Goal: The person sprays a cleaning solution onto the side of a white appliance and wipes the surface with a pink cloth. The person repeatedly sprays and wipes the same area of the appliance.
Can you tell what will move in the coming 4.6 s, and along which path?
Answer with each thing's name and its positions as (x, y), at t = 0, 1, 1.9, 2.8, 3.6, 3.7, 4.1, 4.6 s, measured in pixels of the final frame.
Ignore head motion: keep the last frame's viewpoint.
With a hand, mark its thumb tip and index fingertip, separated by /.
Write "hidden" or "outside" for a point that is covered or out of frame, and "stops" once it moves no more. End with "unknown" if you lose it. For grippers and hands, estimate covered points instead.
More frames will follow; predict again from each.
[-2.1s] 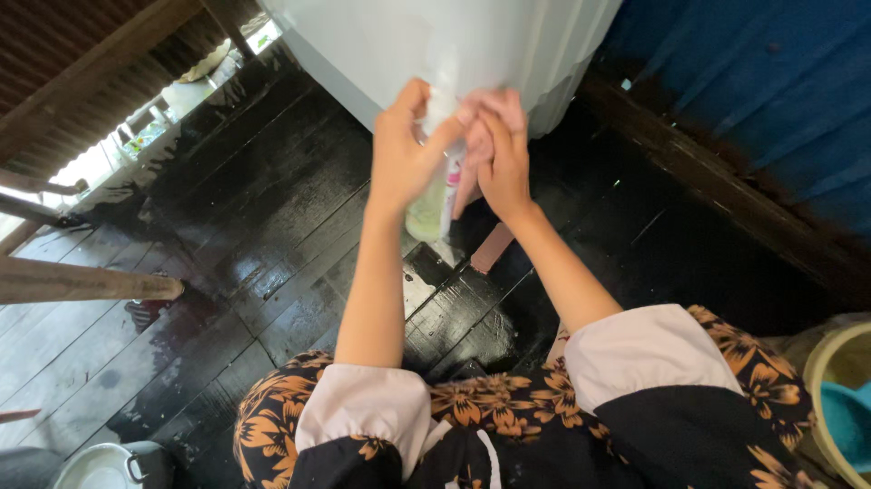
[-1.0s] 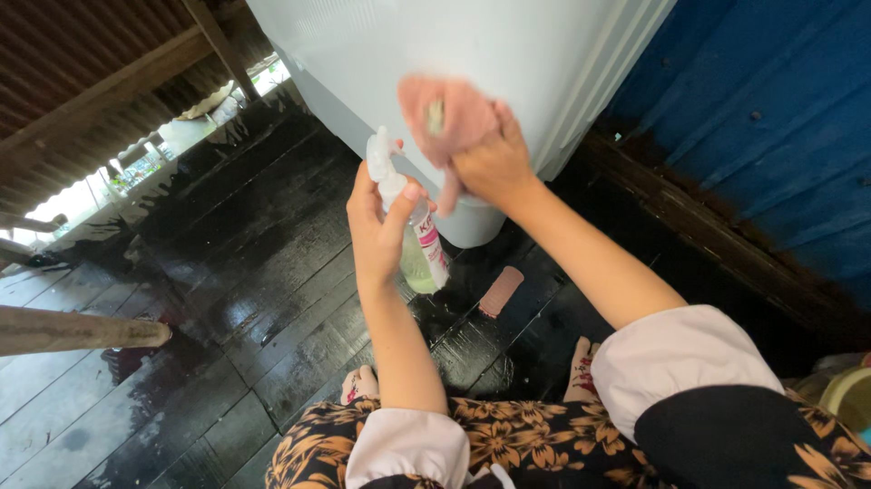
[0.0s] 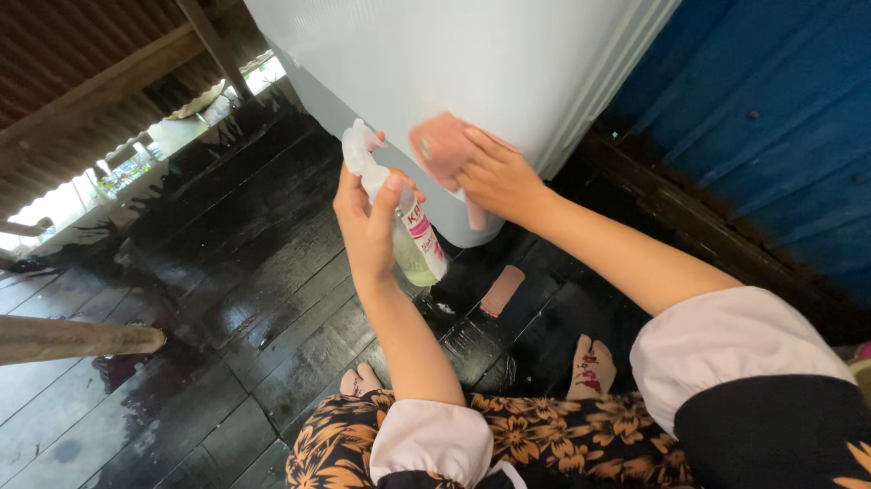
clear spray bottle: (406, 220) (400, 223) (413, 229) (443, 223) (439, 227) (443, 227) (440, 228) (430, 229)
pink cloth: (446, 152) (420, 128) (510, 59) (510, 8) (477, 25) (471, 29) (485, 19) (466, 40)
left hand: (398, 173)/(379, 134) (390, 178)/(373, 142) (410, 185)/(394, 149) (455, 188)/(438, 141) (457, 188)/(437, 141) (460, 190)/(441, 142) (454, 192)/(431, 141) (443, 198)/(420, 147)
right hand: (471, 180)/(470, 173) (442, 164)/(421, 134) (514, 41)/(527, 5) outside unknown

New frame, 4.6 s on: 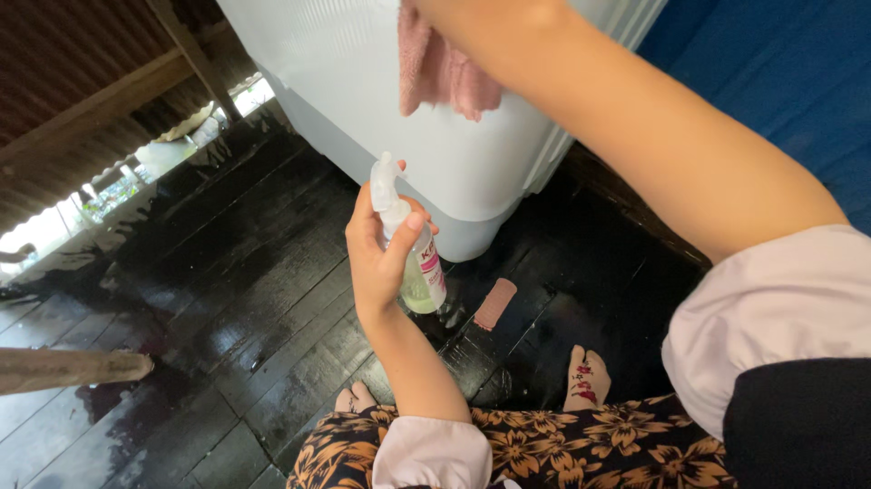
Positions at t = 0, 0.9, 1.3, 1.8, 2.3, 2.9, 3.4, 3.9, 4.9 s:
clear spray bottle: (411, 244) (404, 246) (397, 247) (386, 248) (390, 253) (402, 250) (424, 249) (481, 241) (486, 195)
pink cloth: (442, 68) (479, 145) (411, 87) (437, 206) (525, 131) (500, 218) (518, 168) (514, 182) (507, 151)
left hand: (422, 214)/(401, 167) (413, 217)/(393, 168) (405, 215)/(386, 172) (391, 215)/(372, 171) (394, 219)/(376, 176) (416, 218)/(398, 177) (437, 228)/(421, 186) (501, 224)/(479, 180) (509, 187)/(488, 135)
right hand: (446, 42)/outside (504, 161)/(495, 142) (432, 125)/(423, 90) (466, 232)/(443, 202) (534, 100)/(564, 44) (464, 216)/(495, 182) (494, 176)/(526, 141) (475, 200)/(498, 169) (463, 155)/(480, 126)

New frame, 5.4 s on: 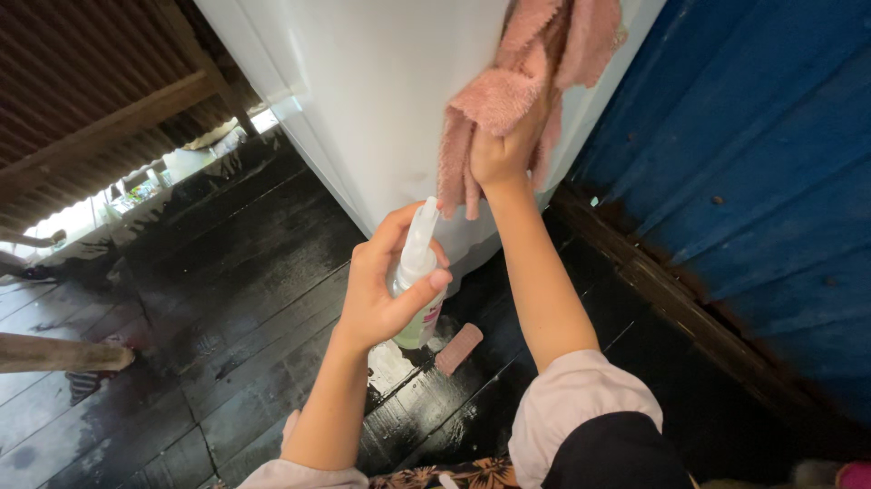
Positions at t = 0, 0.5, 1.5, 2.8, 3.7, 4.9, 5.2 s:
clear spray bottle: (418, 281) (428, 276) (555, 140) (493, 200) (484, 202) (469, 223) (468, 236)
pink cloth: (517, 84) (500, 114) (566, 196) (566, 47) (571, 51) (534, 150) (502, 201)
left hand: (448, 274)/(434, 207) (454, 270)/(445, 200) (616, 107)/(590, 75) (533, 178)/(517, 103) (526, 181)/(511, 108) (496, 206)/(481, 149) (493, 218)/(480, 169)
right hand: (480, 102)/(507, 76) (465, 137)/(490, 109) (507, 150)/(482, 133) (566, 46)/(607, 8) (517, 68)/(536, 31) (523, 142)/(552, 123) (474, 199)/(502, 180)

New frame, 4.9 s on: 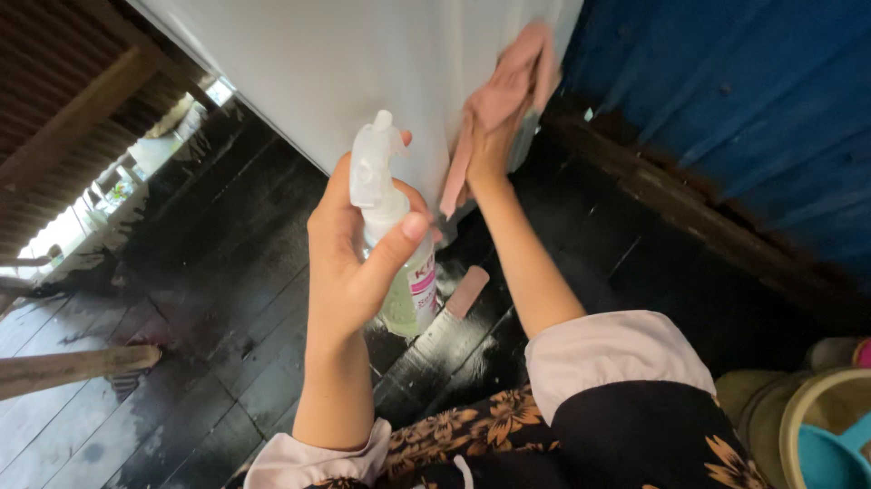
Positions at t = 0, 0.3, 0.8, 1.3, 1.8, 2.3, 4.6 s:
clear spray bottle: (396, 240) (408, 246) (407, 256) (409, 255) (426, 265) (427, 269) (422, 287)
pink cloth: (501, 98) (474, 163) (512, 129) (469, 214) (528, 153) (505, 176) (488, 183)
left hand: (422, 218)/(399, 142) (432, 222)/(412, 159) (427, 235)/(410, 182) (432, 234)/(416, 185) (453, 251)/(438, 204) (454, 259)/(440, 209) (450, 277)/(432, 225)
right hand: (488, 90)/(517, 60) (443, 166)/(471, 138) (488, 128)/(515, 105) (508, 162)/(514, 151) (544, 119)/(546, 107) (491, 174)/(505, 158) (480, 155)/(475, 148)

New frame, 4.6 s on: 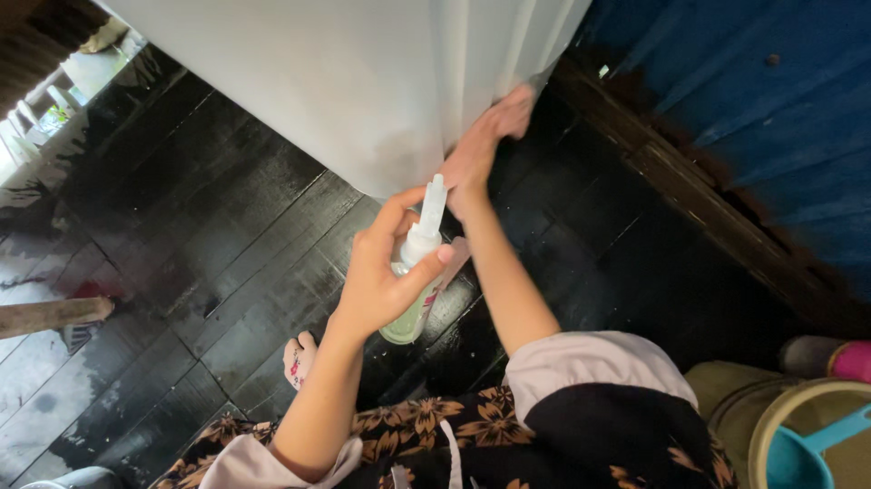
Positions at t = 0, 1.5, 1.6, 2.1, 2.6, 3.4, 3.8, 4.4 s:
clear spray bottle: (416, 264) (417, 254) (421, 253) (421, 258) (431, 258) (429, 259) (438, 261) (439, 263)
pink cloth: (490, 132) (523, 96) (503, 116) (542, 84) (516, 124) (515, 139) (494, 143) (491, 149)
left hand: (448, 253)/(429, 191) (449, 239)/(432, 185) (452, 241)/(438, 187) (448, 246)/(436, 194) (458, 248)/(447, 195) (458, 251)/(447, 198) (470, 254)/(459, 199) (472, 257)/(460, 203)
right hand: (482, 97)/(476, 88) (538, 89)/(543, 61) (509, 114)/(501, 101) (551, 74)/(549, 69) (542, 101)/(538, 95) (536, 120)/(520, 120) (505, 142)/(495, 123) (487, 146)/(475, 143)

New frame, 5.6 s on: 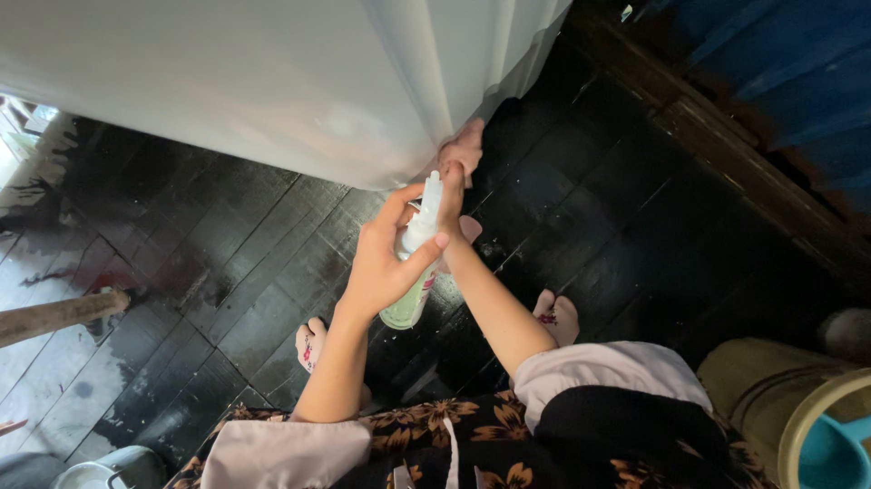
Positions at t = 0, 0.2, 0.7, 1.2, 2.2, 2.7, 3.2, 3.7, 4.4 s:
clear spray bottle: (415, 253) (417, 254) (418, 258) (422, 253) (420, 253) (421, 260) (424, 259) (391, 265) (362, 249)
pink cloth: (463, 149) (487, 121) (496, 116) (477, 133) (476, 139) (459, 155) (444, 174) (446, 111) (463, 43)
left hand: (444, 239)/(427, 188) (445, 243)/(430, 189) (446, 244)/(430, 190) (449, 244)/(437, 188) (446, 243)/(430, 187) (450, 252)/(435, 194) (457, 247)/(440, 187) (417, 252)/(401, 184) (397, 229)/(374, 152)
right hand: (453, 163)/(442, 168) (477, 139)/(463, 125) (495, 118)/(479, 118) (471, 136)/(466, 131) (477, 132)/(469, 134) (435, 192)/(420, 198) (422, 207)/(412, 214) (415, 128)/(431, 90) (453, 74)/(498, 20)

